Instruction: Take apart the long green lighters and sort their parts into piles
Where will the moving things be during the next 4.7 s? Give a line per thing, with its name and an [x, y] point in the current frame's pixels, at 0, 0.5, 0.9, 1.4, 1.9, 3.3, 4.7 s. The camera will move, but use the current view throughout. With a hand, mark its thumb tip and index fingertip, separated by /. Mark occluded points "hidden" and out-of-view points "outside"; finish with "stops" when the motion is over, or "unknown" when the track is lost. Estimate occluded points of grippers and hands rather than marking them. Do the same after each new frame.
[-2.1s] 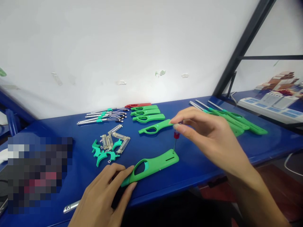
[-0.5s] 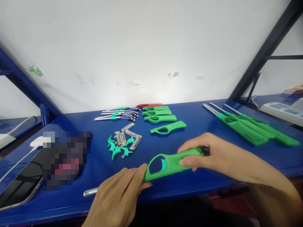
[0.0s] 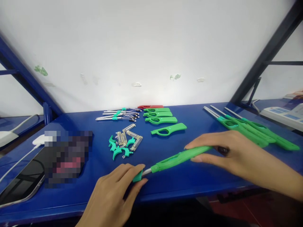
small red-and-purple screwdriver: [223, 151] [210, 166] [189, 174] [185, 174] hidden [215, 159] [214, 164]
green lighter shell half with slot: [180, 161] [177, 170] [173, 173] [173, 174] [175, 175] [176, 168] [176, 171]
smooth green lighter shell half: [180, 156] [179, 163] [175, 165] [176, 166] [179, 166] [177, 149] [177, 160]
metal nozzle tube with teal collar: [135, 178] [139, 175] stops
left hand: [144, 177]/[147, 167] [140, 173]/[148, 167] [148, 171]/[153, 168] [149, 169]/[151, 173] stops
right hand: [191, 159]/[185, 151] [188, 165]/[181, 157] [165, 179]/[162, 162] [162, 173]/[164, 166] [170, 181]/[166, 157] [188, 153]/[188, 148] [195, 164]/[188, 153]

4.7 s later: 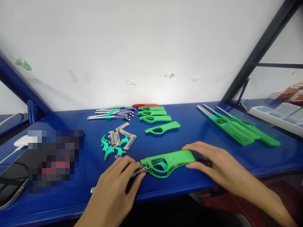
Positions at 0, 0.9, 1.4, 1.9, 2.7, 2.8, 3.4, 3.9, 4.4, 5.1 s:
small red-and-purple screwdriver: [205, 161] [206, 157] [205, 158] [203, 155] [215, 148] [213, 142] [193, 126] stops
green lighter shell half with slot: [168, 170] [168, 165] [169, 166] [171, 167] [172, 170] [172, 169] [172, 170] [165, 162] [163, 159] [163, 158]
smooth green lighter shell half: [170, 159] [169, 150] [171, 147] [180, 138] [189, 150] [189, 150] [192, 153] [188, 152] [184, 146] [189, 149]
metal nozzle tube with teal collar: [132, 175] [131, 176] [131, 176] [131, 175] [131, 176] [131, 176] [131, 174] [125, 173] stops
teal plastic trigger: [163, 165] [163, 164] [163, 166] [164, 167] [164, 169] [165, 169] [164, 170] [157, 163] [154, 159] [155, 160]
clear plastic gas tank: hidden [176, 158] [176, 159] [179, 158] [181, 163] [181, 163] [181, 164] [172, 155] [170, 151] [170, 151]
left hand: [141, 170]/[143, 171] [141, 169]/[143, 171] [141, 170]/[143, 170] [141, 170]/[143, 171] [141, 169]/[144, 170] [141, 170]/[144, 170] [139, 169]/[143, 168] [136, 168]/[138, 166] stops
right hand: [187, 162]/[181, 151] [184, 154]/[182, 148] [184, 158]/[182, 145] [181, 153]/[186, 151] [195, 142]/[197, 149] [196, 135]/[191, 136] [203, 168]/[182, 157] [190, 161]/[180, 150] [187, 148]/[177, 145] [185, 156]/[178, 145]

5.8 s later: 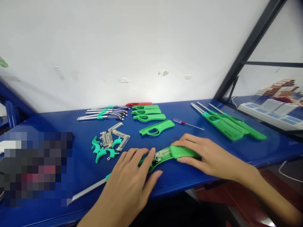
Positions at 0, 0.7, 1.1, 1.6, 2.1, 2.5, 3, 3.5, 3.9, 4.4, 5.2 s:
green lighter shell half with slot: [160, 158] [160, 161] [161, 161] [161, 160] [160, 157] [159, 156] [159, 155] [159, 154] stops
smooth green lighter shell half: [186, 152] [183, 155] [188, 158] [192, 158] stops
clear plastic gas tank: [163, 153] [164, 156] [165, 156] [165, 155] [163, 152] [162, 151] [162, 150] [162, 149] [161, 148] stops
left hand: [155, 168]/[156, 151] [155, 163]/[160, 156] [154, 164]/[160, 156] [155, 162]/[159, 154] [155, 158]/[159, 157] [154, 158]/[157, 156] [153, 158]/[157, 155] [154, 158]/[156, 154] [153, 156]/[156, 157] stops
right hand: [179, 159]/[171, 147] [182, 161]/[170, 151] [189, 153]/[177, 152] [184, 145]/[178, 144] [177, 155]/[180, 155] [175, 153]/[174, 154] [175, 153]/[172, 156] [175, 151]/[173, 154] [175, 151]/[173, 150] [175, 149]/[172, 149] [180, 150]/[178, 153]

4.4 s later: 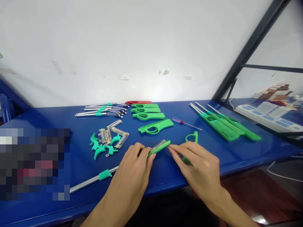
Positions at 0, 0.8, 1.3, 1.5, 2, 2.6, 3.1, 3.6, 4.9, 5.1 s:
green lighter shell half with slot: [157, 149] [157, 150] [158, 151] [158, 152] [160, 156] [160, 159] [151, 166] stops
metal nozzle tube with teal collar: [99, 177] [99, 177] [99, 178] [99, 178] [100, 178] [101, 178] [78, 189] [80, 188] [100, 177] [100, 177]
teal plastic trigger: hidden hidden hidden hidden hidden hidden [143, 166] [144, 165] [100, 147] hidden
clear plastic gas tank: [159, 145] [159, 146] [158, 146] [159, 147] [162, 150] [164, 154] [159, 158] stops
tiny metal screw: [168, 148] [170, 148] [171, 144] [172, 141] [138, 127] [110, 126] hidden hidden hidden hidden
left hand: [151, 154]/[156, 155] [151, 154]/[155, 155] [152, 154]/[155, 156] [152, 155]/[154, 158] [154, 160]/[155, 158] [154, 165]/[155, 158] [128, 164]/[137, 158] [127, 163]/[136, 165] [98, 140]/[102, 143] [112, 144]/[116, 143]
right hand: [173, 147]/[170, 147] [179, 148]/[176, 151] [173, 140]/[172, 145] [175, 138]/[175, 143] [142, 124]/[144, 129] [111, 125]/[119, 130] [159, 170]/[150, 152] [158, 169]/[152, 157] [157, 168]/[152, 159] [161, 162]/[151, 156]

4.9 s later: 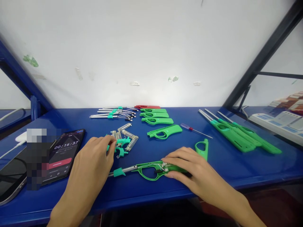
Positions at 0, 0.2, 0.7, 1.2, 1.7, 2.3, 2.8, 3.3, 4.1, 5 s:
green lighter shell half with slot: [159, 170] [159, 170] [163, 172] [165, 170] [164, 171] [158, 172] [158, 172] [160, 171] [159, 169] [177, 143]
metal nozzle tube with teal collar: [114, 173] [114, 173] [114, 173] [114, 173] [114, 173] [114, 173] [130, 174] [110, 182] [112, 116] [108, 118]
clear plastic gas tank: [167, 165] [167, 164] [168, 163] [178, 151] [167, 160] [149, 153] [146, 155] stops
small metal valve lever: hidden hidden hidden [172, 151] [161, 159] [133, 155] [133, 151] stops
left hand: [112, 140]/[115, 144] [125, 146]/[128, 145] [155, 163]/[161, 169] [150, 162]/[158, 171] [156, 164]/[162, 166] [126, 155]/[130, 159] [123, 171]/[134, 171] [129, 173]/[145, 165] [118, 119]/[119, 115] [125, 121]/[127, 118]
right hand: [167, 173]/[161, 163] [171, 167]/[160, 161] [172, 164]/[162, 162] [187, 154]/[171, 151] [175, 163]/[164, 161] [145, 155]/[145, 156] [169, 177]/[162, 164] [167, 174]/[161, 164] [167, 173]/[161, 163] [182, 145]/[176, 138]

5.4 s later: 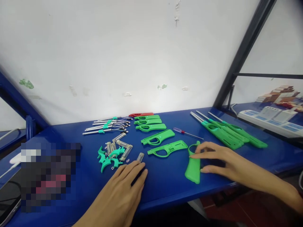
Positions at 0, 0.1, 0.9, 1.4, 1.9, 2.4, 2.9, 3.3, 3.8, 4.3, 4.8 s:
green lighter shell half with slot: [169, 149] [169, 149] [169, 149] [169, 149] [169, 149] [169, 149] [167, 152] [168, 151] [165, 149] [159, 141] [159, 140]
smooth green lighter shell half: [194, 164] [194, 166] [189, 168] [194, 148] [182, 158] [174, 160] [169, 148] [168, 148] [166, 146] [160, 138] [160, 137]
clear plastic gas tank: [139, 160] [133, 156] [127, 158] stops
empty green lighter casing: [159, 137] [159, 137] [159, 137] [159, 137] [159, 137] [159, 137] [159, 137] [159, 137] [159, 137] [153, 132] [154, 132]
left hand: [134, 184]/[150, 172] [132, 180]/[145, 168] [154, 186]/[165, 172] [170, 176]/[179, 161] [153, 162]/[164, 158] [145, 159]/[154, 154] [146, 163]/[153, 165] [147, 165]/[154, 168] [147, 164]/[154, 170] [146, 165]/[154, 164] [147, 164]/[154, 164]
right hand: [200, 168]/[190, 157] [200, 172]/[189, 159] [189, 176]/[181, 164] [191, 147]/[193, 144] [186, 161]/[184, 144] [183, 166]/[175, 148] [177, 152]/[172, 143] [174, 152]/[170, 144] [170, 149]/[167, 142] [165, 140]/[165, 133] [218, 133]/[225, 135]

